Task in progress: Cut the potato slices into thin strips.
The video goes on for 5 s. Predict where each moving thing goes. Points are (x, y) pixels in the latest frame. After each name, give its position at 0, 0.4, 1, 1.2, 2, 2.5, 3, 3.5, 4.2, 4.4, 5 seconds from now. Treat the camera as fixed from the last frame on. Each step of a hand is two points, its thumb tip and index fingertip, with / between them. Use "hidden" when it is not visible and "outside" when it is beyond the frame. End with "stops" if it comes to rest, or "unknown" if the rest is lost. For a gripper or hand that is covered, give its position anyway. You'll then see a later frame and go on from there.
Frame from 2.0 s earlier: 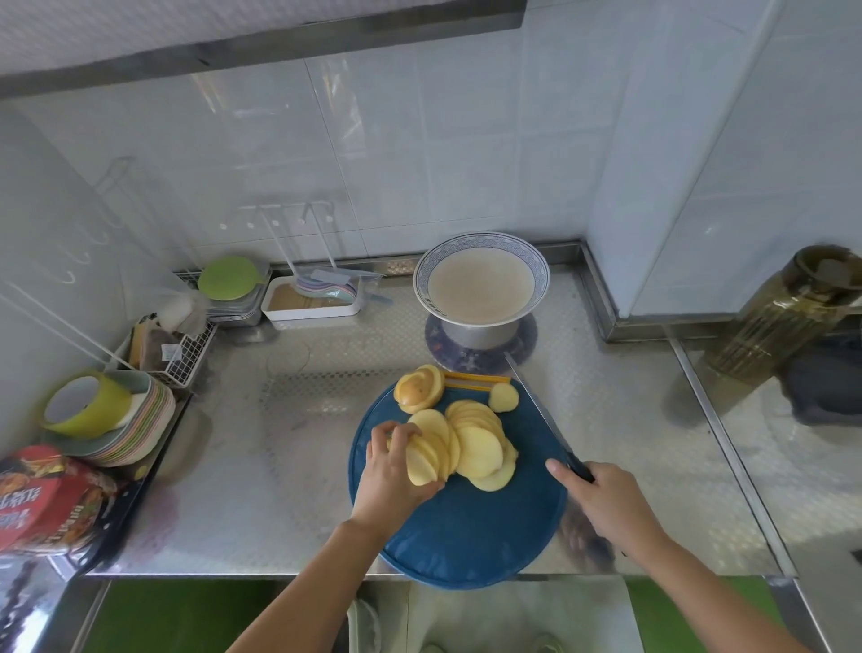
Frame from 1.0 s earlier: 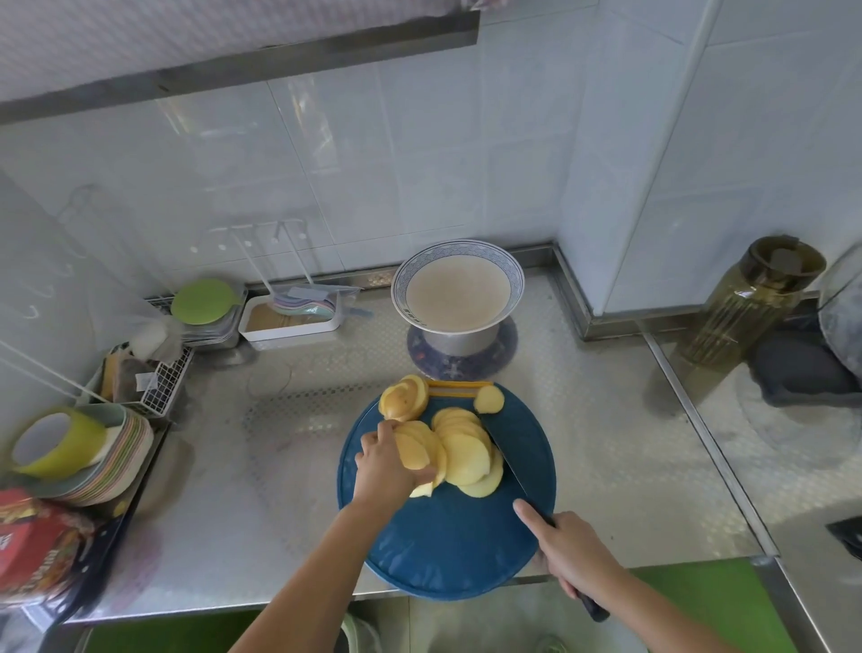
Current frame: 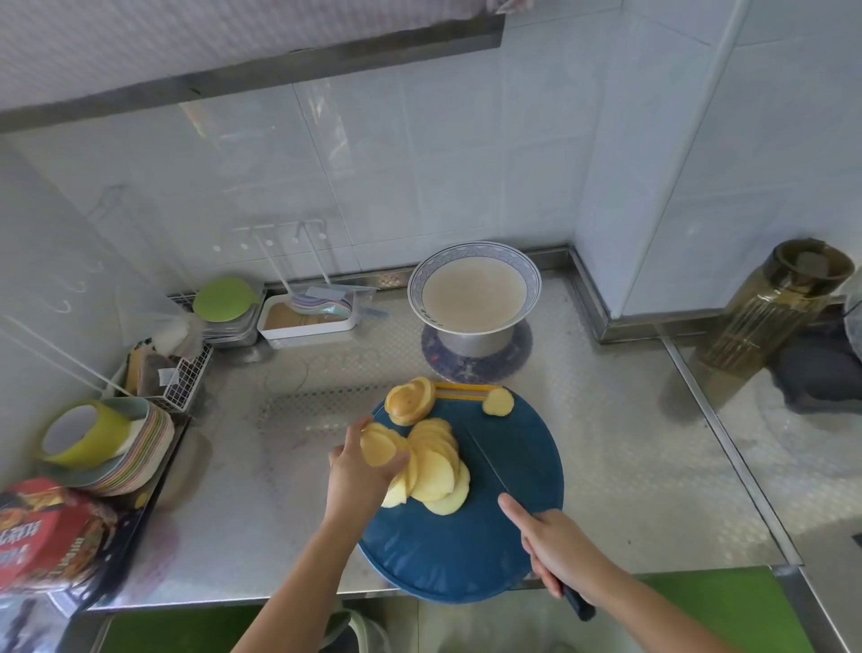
black-handled kitchen knife: (519, 509) (595, 455) (598, 453) (593, 450) (589, 452) (578, 474) (565, 486) (568, 483) (562, 478) (555, 477) (549, 470)
stack of round potato slices: (381, 447) (515, 433) (527, 455) (527, 455) (534, 458) (511, 438) (515, 445) stops
row of overlapping potato slices: (436, 466) (447, 448) stops
small round potato end piece: (498, 401) (498, 401) (511, 400) (499, 401) (449, 405) stops
left hand: (409, 449)/(372, 415) (539, 456)/(514, 407) (519, 407)/(518, 376) (511, 410)/(521, 389) (538, 498)/(546, 423) (528, 466)/(490, 408) (531, 474)/(491, 415) (532, 471)/(506, 430) (411, 510)/(396, 410) (399, 520)/(396, 429) (401, 505)/(380, 438)
right hand: (501, 495)/(542, 553) (577, 452)/(606, 508) (580, 451)/(614, 507) (577, 449)/(611, 503) (575, 455)/(610, 509) (569, 465)/(587, 515) (553, 482)/(583, 531) (568, 473)/(592, 524) (560, 469)/(587, 517) (554, 468)/(581, 515) (547, 463)/(573, 513)

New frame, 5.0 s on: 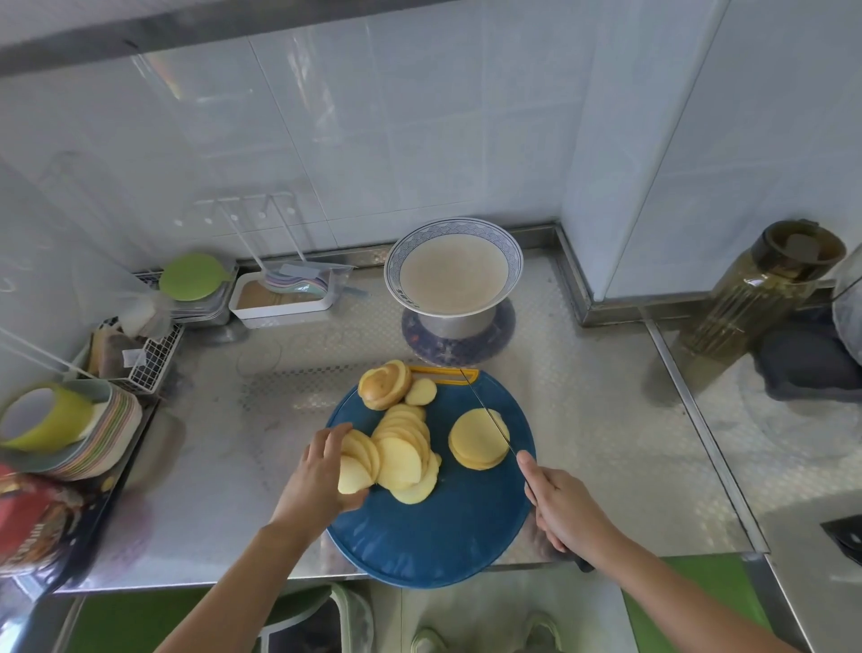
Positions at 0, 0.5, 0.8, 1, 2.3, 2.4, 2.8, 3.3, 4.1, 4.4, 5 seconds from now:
black-handled kitchen knife: (519, 459) (522, 455) (536, 453) (546, 456) (542, 448) (542, 449) (541, 448) (545, 451) (531, 459) (538, 462) (537, 476)
small bunch of potato slices: (357, 462) (386, 420) (495, 419) (498, 422) (483, 430) (483, 432) (474, 435) (476, 441) (473, 432) (473, 432) (486, 432)
left hand: (371, 492)/(350, 424) (405, 448)/(377, 381) (502, 450)/(483, 374) (502, 453)/(486, 382) (491, 461)/(480, 390) (490, 462)/(485, 393) (480, 469)/(473, 397) (485, 479)/(479, 406) (431, 521)/(421, 419) (487, 461)/(462, 378) (499, 465)/(467, 401)
right hand: (517, 452)/(541, 502) (521, 445)/(542, 494) (533, 442)/(552, 494) (544, 444)/(558, 497) (541, 438)/(554, 488) (540, 438)/(553, 487) (538, 435)/(555, 485) (541, 440)/(555, 493) (528, 448)/(544, 498) (532, 449)/(552, 503) (532, 467)/(552, 522)

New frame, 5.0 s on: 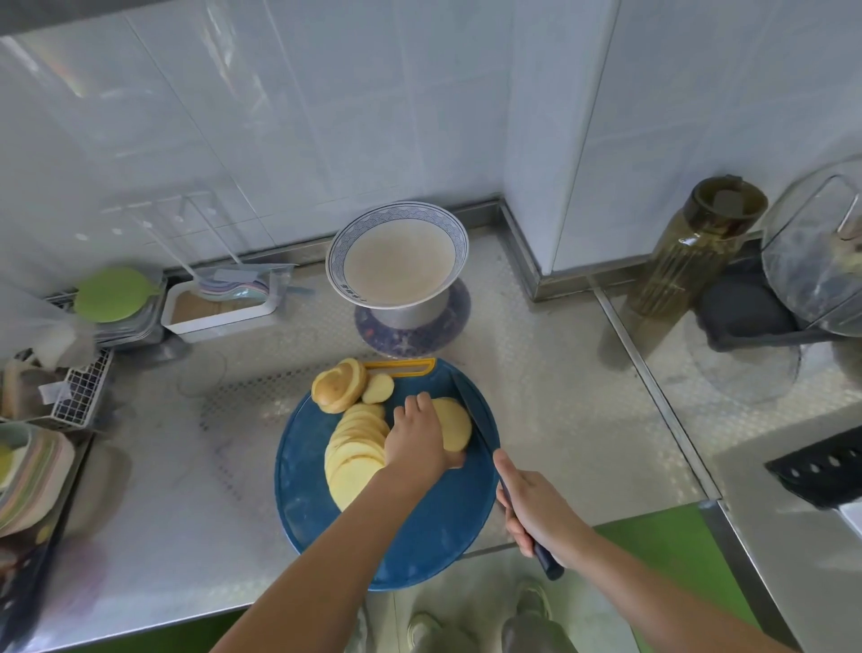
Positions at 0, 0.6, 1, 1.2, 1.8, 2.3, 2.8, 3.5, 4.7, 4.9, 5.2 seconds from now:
black-handled kitchen knife: (498, 460) (499, 456) (504, 456) (505, 457) (503, 458) (515, 444) (512, 453) (505, 465) (504, 453) (505, 448) (497, 441)
small bunch of potato slices: (446, 421) (431, 410) (431, 414) (442, 413) hidden hidden hidden hidden hidden hidden hidden
left hand: (463, 453)/(425, 392) (445, 424)/(410, 380) (433, 410)/(426, 396) (462, 439)/(426, 374) (460, 430)/(419, 415) (439, 416)/(447, 389) (487, 450)/(439, 397) (477, 447)/(429, 390) (474, 441)/(445, 422) stops
right hand: (493, 452)/(517, 503) (495, 445)/(519, 499) (500, 445)/(523, 501) (500, 445)/(525, 499) (498, 444)/(521, 500) (511, 432)/(530, 486) (507, 439)/(532, 493) (497, 452)/(521, 506) (502, 446)/(536, 491) (501, 438)/(540, 483) (493, 431)/(533, 476)

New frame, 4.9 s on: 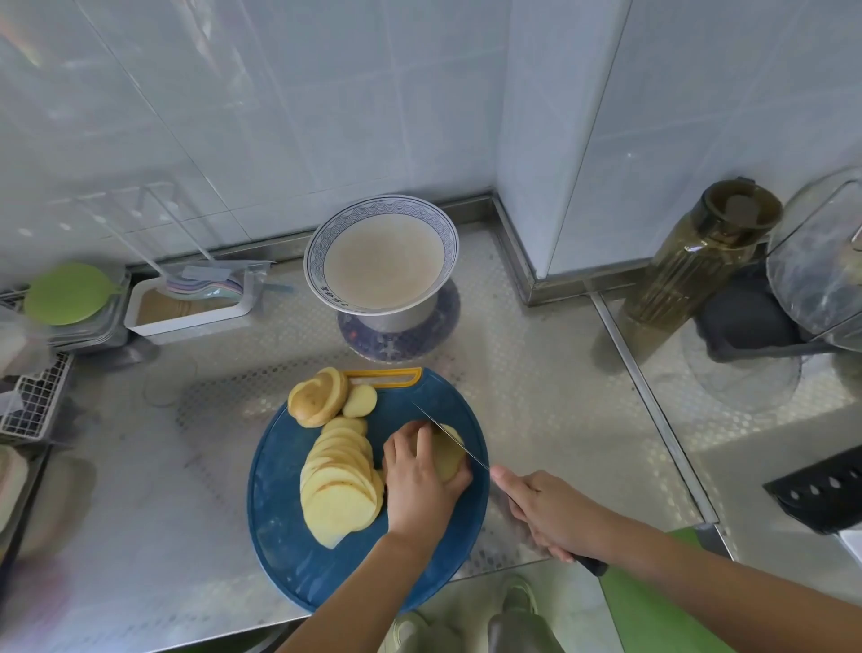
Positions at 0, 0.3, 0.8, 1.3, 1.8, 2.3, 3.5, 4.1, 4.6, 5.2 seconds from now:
black-handled kitchen knife: (494, 474) (487, 464) (485, 460) (493, 472) (491, 476) (488, 470) (471, 467) (491, 467) (487, 487) (480, 483)
left hand: (462, 458)/(432, 436) (463, 457)/(433, 434) (463, 454)/(433, 431) (463, 458)/(432, 431) (463, 459)/(430, 429) (462, 465)/(425, 433) (473, 472)/(420, 432) (452, 459)/(418, 438) (454, 459)/(418, 440) (456, 470)/(418, 437)
right hand: (491, 463)/(531, 513) (483, 453)/(524, 504) (482, 450)/(523, 500) (490, 460)/(526, 514) (485, 465)/(524, 521) (483, 453)/(519, 511) (472, 458)/(503, 510) (489, 448)/(518, 507) (484, 468)/(524, 530) (475, 472)/(519, 528)

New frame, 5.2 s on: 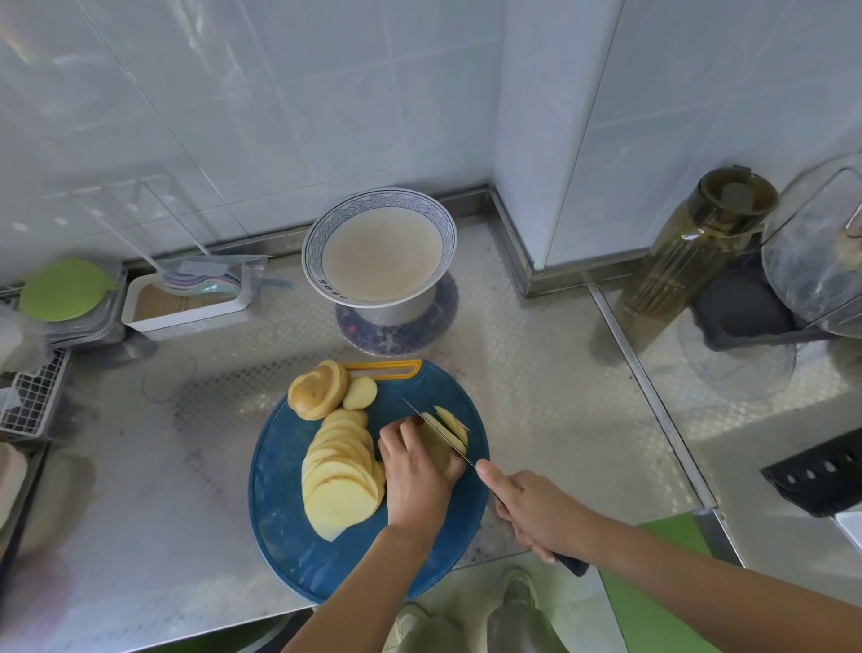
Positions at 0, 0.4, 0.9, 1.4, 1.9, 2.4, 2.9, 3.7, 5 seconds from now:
black-handled kitchen knife: (481, 471) (482, 467) (478, 468) (474, 461) (473, 460) (477, 461) (481, 469) (471, 466) (462, 454)
left hand: (456, 460)/(418, 428) (457, 459)/(419, 424) (455, 459)/(415, 424) (459, 462)/(418, 425) (452, 452)/(415, 427) (439, 445)/(416, 429) (442, 445)/(414, 429) (439, 451)/(411, 427) (421, 448)/(412, 430)
right hand: (476, 460)/(520, 514) (479, 455)/(524, 510) (473, 455)/(519, 510) (467, 445)/(510, 494) (471, 445)/(503, 500) (477, 446)/(509, 504) (477, 452)/(513, 514) (465, 450)/(506, 509) (458, 436)/(487, 491)

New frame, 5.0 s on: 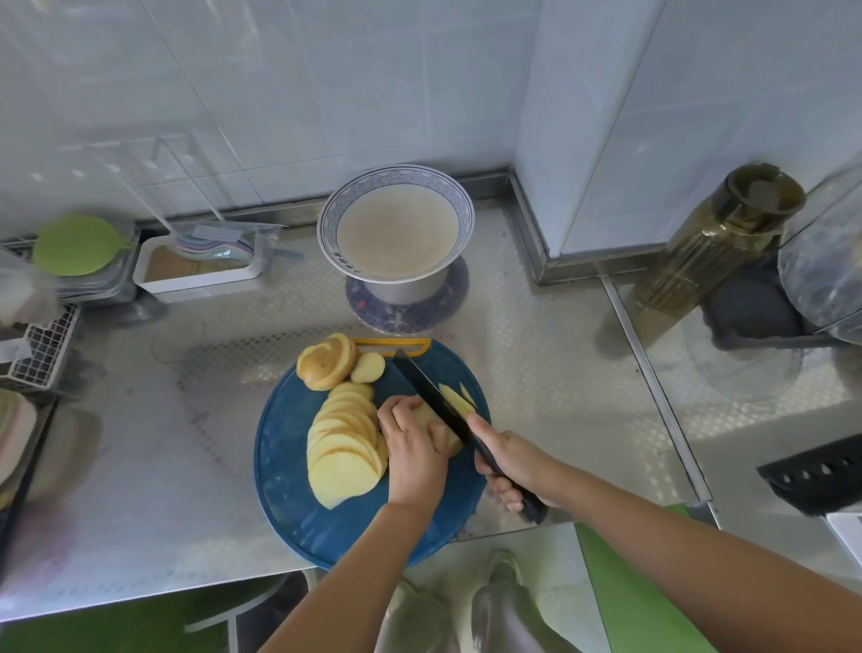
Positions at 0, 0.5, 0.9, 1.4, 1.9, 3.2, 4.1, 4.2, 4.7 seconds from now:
black-handled kitchen knife: (467, 432) (475, 443) (474, 451) (471, 451) (466, 446) (459, 439) (466, 452) stops
right hand: (464, 414)/(489, 469) (473, 422)/(500, 481) (470, 431)/(501, 491) (463, 432)/(501, 491) (458, 429)/(496, 489) (454, 420)/(483, 476) (462, 429)/(491, 491) (461, 430)/(490, 492) (454, 431)/(486, 492)

